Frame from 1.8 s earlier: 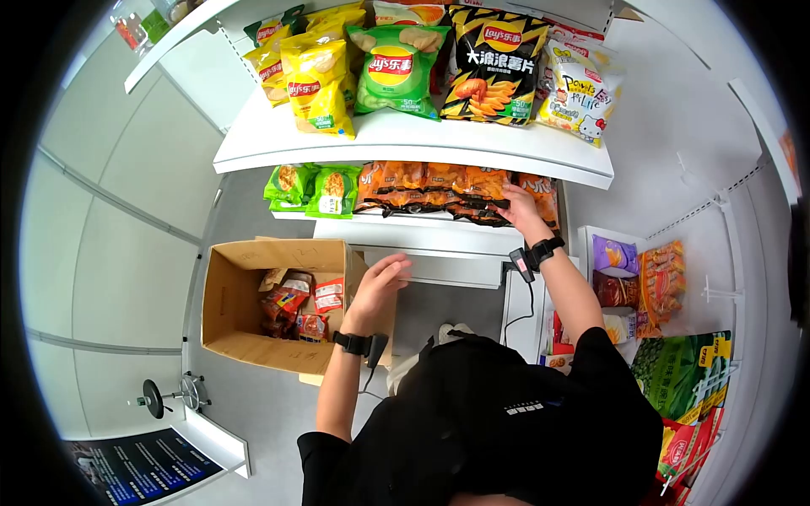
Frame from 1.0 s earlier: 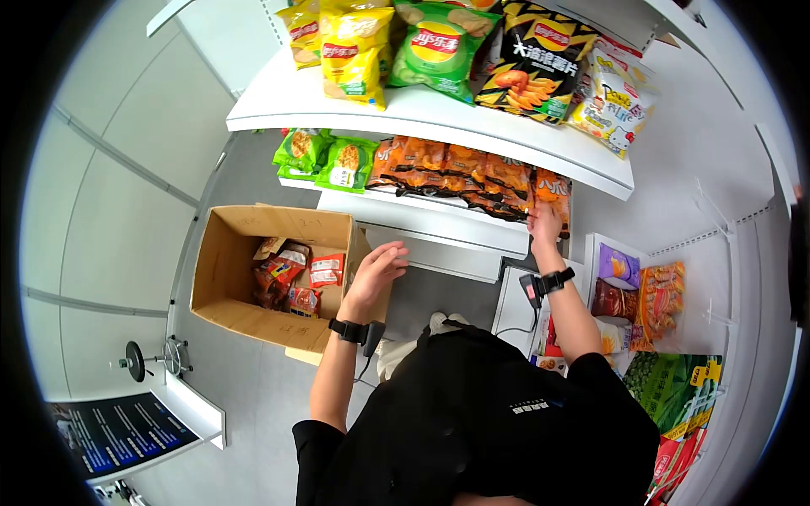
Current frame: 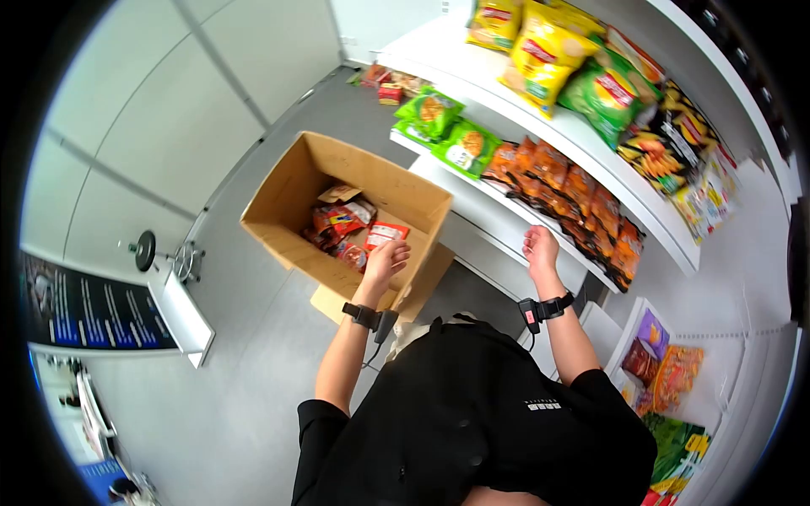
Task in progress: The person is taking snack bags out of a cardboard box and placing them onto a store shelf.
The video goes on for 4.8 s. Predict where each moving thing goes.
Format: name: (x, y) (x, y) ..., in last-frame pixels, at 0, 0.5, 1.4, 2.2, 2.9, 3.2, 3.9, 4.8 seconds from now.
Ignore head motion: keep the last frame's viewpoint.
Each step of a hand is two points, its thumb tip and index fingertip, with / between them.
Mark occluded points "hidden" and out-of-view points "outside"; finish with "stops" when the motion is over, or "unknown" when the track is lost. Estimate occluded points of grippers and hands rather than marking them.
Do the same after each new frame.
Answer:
orange snack bag: hidden hidden hidden (302, 210) (302, 210) (307, 194) (308, 190) (319, 164)
left hand: (398, 242)/(405, 244) (345, 247)/(351, 249) (332, 238)/(340, 238) (336, 233)/(343, 234) (331, 227)/(335, 229) (324, 223)/(327, 224) stops
right hand: (537, 226)/(531, 228) (467, 210)/(461, 213) (397, 167)/(400, 168) (354, 158)/(360, 156) stops

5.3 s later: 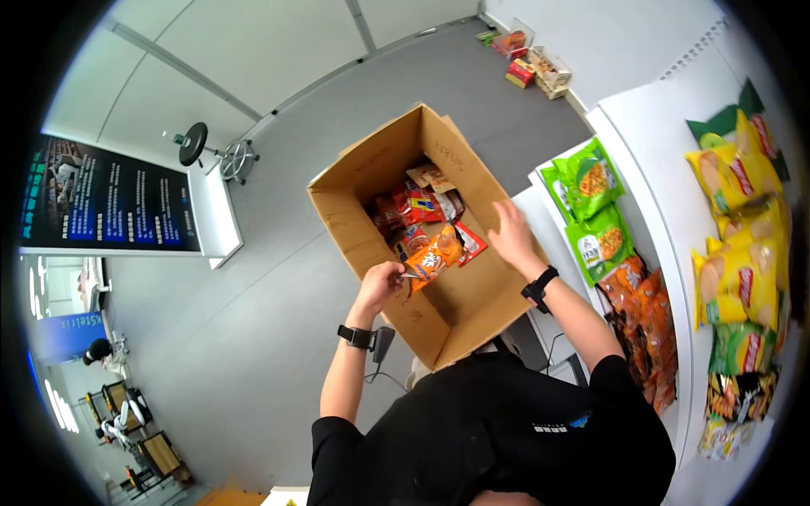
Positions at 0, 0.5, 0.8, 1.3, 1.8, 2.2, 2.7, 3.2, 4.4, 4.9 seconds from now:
orange snack bag: (433, 258) (446, 338) (474, 358) (539, 385) (585, 436) (594, 449) (640, 440) (663, 419) (670, 393) (670, 393)
left hand: (395, 264)/(402, 270) (411, 285)/(416, 294) (440, 299)/(454, 297) (507, 327)/(509, 341) (573, 386)/(572, 388) (592, 412)/(587, 412) (578, 410)/(574, 410) (581, 402)/(578, 403) (573, 396)/(572, 399) (533, 374)/(535, 378)
right hand: (493, 231)/(499, 204) (477, 316)/(472, 298) (502, 343)/(502, 321) (553, 376)/(553, 356) (590, 438)/(590, 421) (592, 456)/(591, 444) (623, 458)/(623, 445) (662, 426)/(660, 418) (640, 432)/(631, 421) (621, 405)/(611, 402)

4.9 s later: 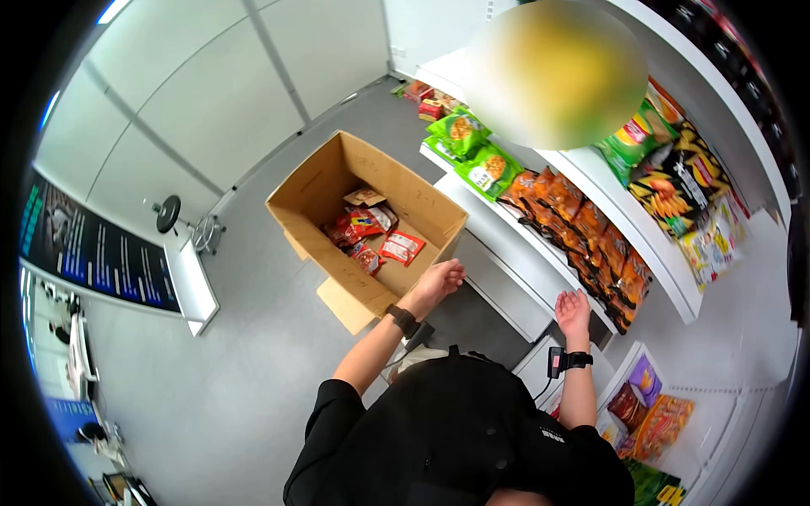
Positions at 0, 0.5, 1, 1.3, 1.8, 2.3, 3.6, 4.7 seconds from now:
red and yellow noodle packet: (364, 258) (364, 258) (364, 258) (364, 258) (364, 258) (364, 258) (366, 261) (374, 245)
left hand: (455, 261)/(462, 269) (398, 256)/(405, 263) (357, 257)/(361, 262) (350, 245)/(361, 249) (336, 249)/(349, 267) (337, 244)/(349, 261) (361, 267)/(362, 275) (371, 239)/(373, 244)
right hand: (580, 288)/(570, 293) (522, 246)/(517, 251) (486, 244)/(482, 249) (478, 233)/(474, 238) (435, 184)/(441, 190) (399, 173)/(412, 176) (405, 175)/(410, 177) (413, 179)/(417, 177)

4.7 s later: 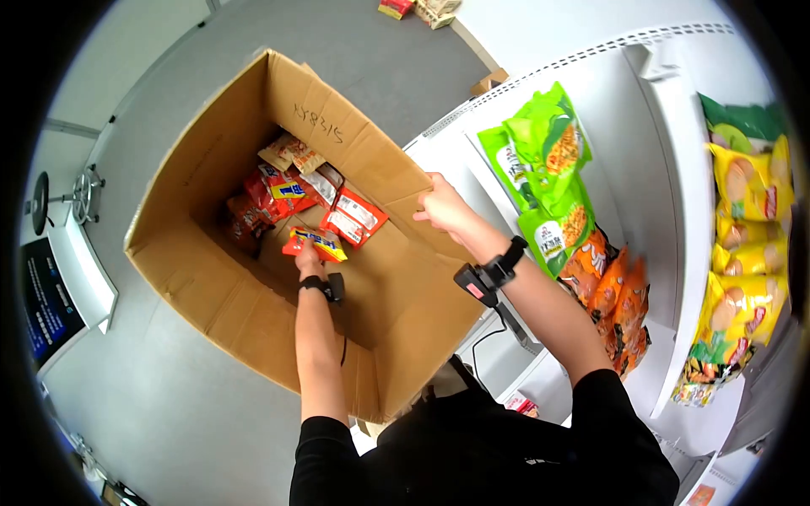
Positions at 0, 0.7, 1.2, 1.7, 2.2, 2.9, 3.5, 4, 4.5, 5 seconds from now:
cardboard box: (304, 240) (312, 261) stops
red and yellow noodle packet: (315, 244) (321, 311) (421, 370) (525, 416) (620, 407) (745, 225) (731, 199) (727, 193) stops
left hand: (309, 235)/(310, 238) (309, 319)/(312, 311) (393, 405)/(396, 371) (493, 458)/(495, 425) (568, 463)/(577, 417) (756, 285)/(741, 270) (735, 249)/(710, 265) (556, 315)/(535, 319) (289, 339)/(302, 337) (271, 345)/(280, 328)
right hand: (424, 197)/(423, 179) (455, 242)/(463, 222) (496, 399)/(472, 370) (556, 436)/(539, 411) (632, 438)/(621, 418) (651, 394)/(640, 382) (640, 385)/(629, 375) (576, 374)/(560, 366) (480, 342)/(464, 324) (468, 336)/(458, 321)

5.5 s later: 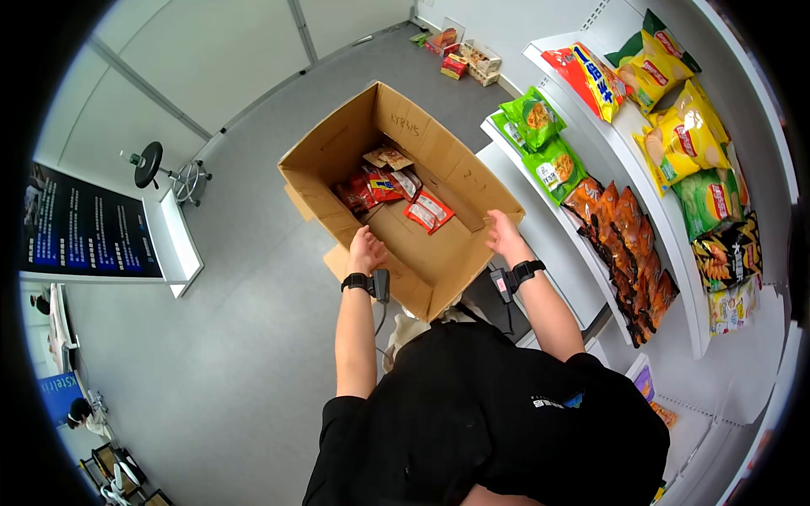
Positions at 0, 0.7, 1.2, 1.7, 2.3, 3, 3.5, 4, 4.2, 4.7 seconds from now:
red and yellow noodle packet: (380, 186) (380, 186) (380, 186) (376, 190) (379, 183) (400, 201) (411, 198) (442, 196) (447, 211) (433, 215)
left hand: (367, 225)/(374, 231) (373, 217)/(377, 228) (406, 215)/(407, 227) (380, 195)/(376, 201) (386, 185)/(386, 187) (391, 199)/(396, 199) (389, 211)/(399, 208) (404, 217)/(417, 202) (407, 230)/(423, 217) (424, 235)/(425, 222)
right hand: (488, 209)/(491, 214) (460, 159)/(475, 151) (466, 154)/(468, 154) (465, 156)/(467, 154) (465, 160)/(470, 156) (462, 165)/(472, 154) (493, 180)/(511, 174) (491, 190)/(471, 195) (480, 212)/(469, 211) (468, 218)/(457, 215)

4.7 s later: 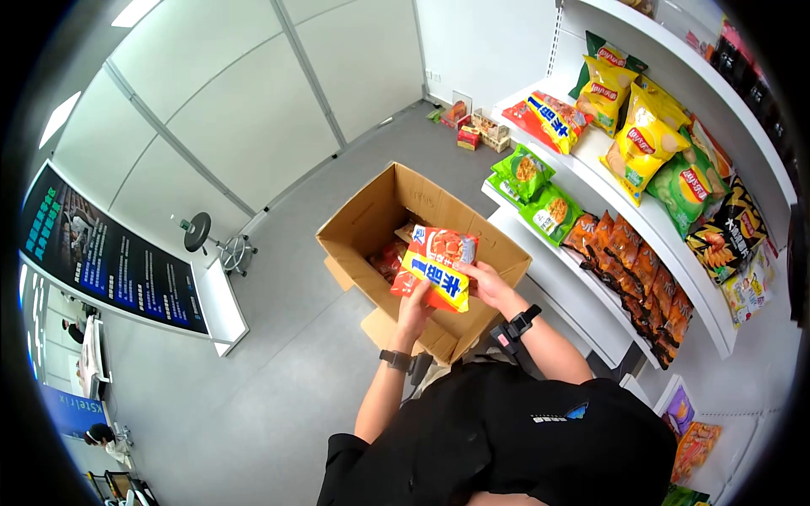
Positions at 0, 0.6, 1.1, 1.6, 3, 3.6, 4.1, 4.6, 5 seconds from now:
red and yellow noodle packet: (435, 267) (456, 259) (467, 192) (525, 116) (551, 110) stops
left hand: (425, 281)/(428, 273) (450, 273)/(449, 265) (459, 208)/(458, 196) (525, 119)/(521, 115) (544, 100)/(542, 121) (514, 108)/(527, 146) (426, 211)/(441, 233) (393, 281)/(405, 291) (390, 286)/(401, 293)
right hand: (460, 264)/(455, 264) (485, 263)/(478, 266) (528, 230)/(502, 238) (557, 226)/(534, 231) (559, 228)/(547, 233) (551, 236)/(540, 243) (515, 259)/(508, 267) (499, 279)/(498, 286) (500, 285)/(497, 288)

